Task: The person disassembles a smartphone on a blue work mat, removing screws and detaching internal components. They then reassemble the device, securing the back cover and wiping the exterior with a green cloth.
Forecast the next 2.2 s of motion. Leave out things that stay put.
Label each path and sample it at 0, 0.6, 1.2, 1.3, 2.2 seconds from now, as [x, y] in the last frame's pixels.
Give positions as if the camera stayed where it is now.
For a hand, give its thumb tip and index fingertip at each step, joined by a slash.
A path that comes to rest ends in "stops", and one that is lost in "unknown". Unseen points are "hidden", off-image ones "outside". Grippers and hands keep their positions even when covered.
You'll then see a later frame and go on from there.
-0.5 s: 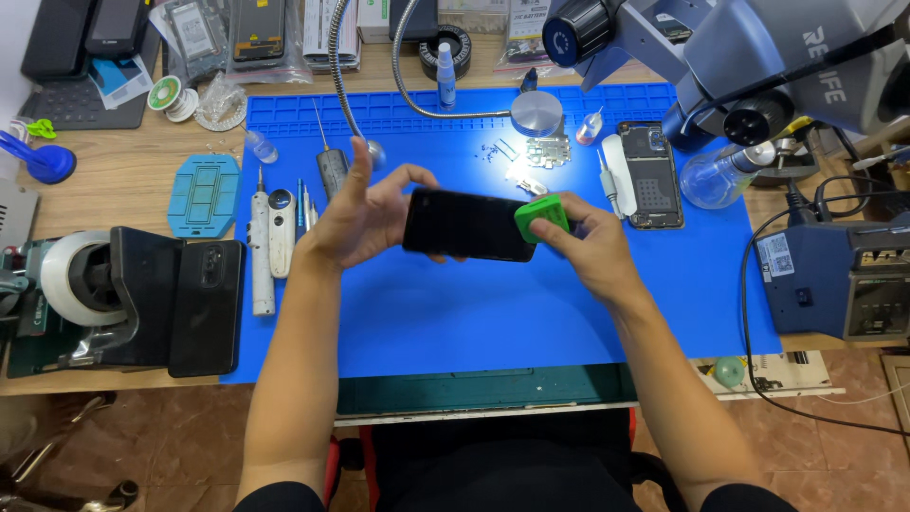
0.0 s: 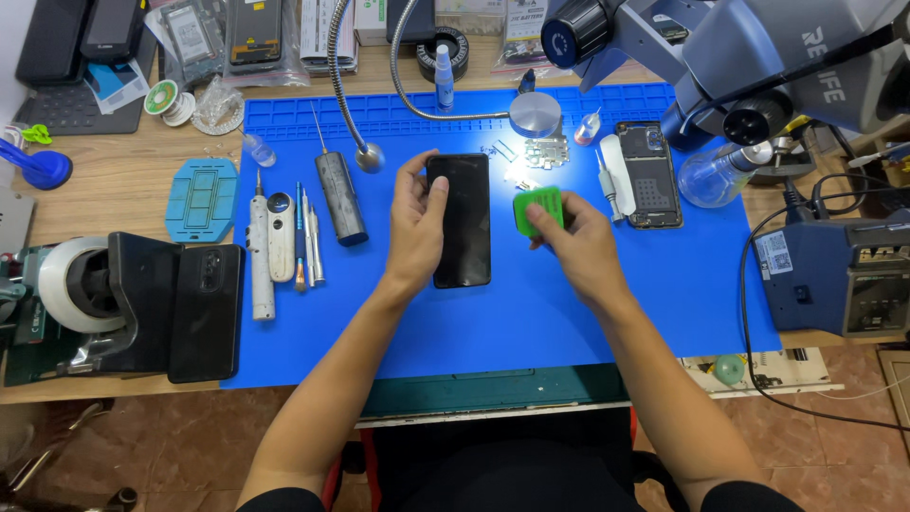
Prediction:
green plastic pry card: [539, 212] [513, 178] [507, 176] [506, 176] [505, 227]
left hand: [441, 178]/[436, 152] [446, 187]/[434, 155] [438, 188]/[431, 158] [437, 189]/[429, 158] [414, 178]/[410, 157]
right hand: [530, 209]/[533, 206] [498, 168]/[504, 167] [492, 170]/[505, 170] [491, 170]/[504, 171] [491, 226]/[505, 207]

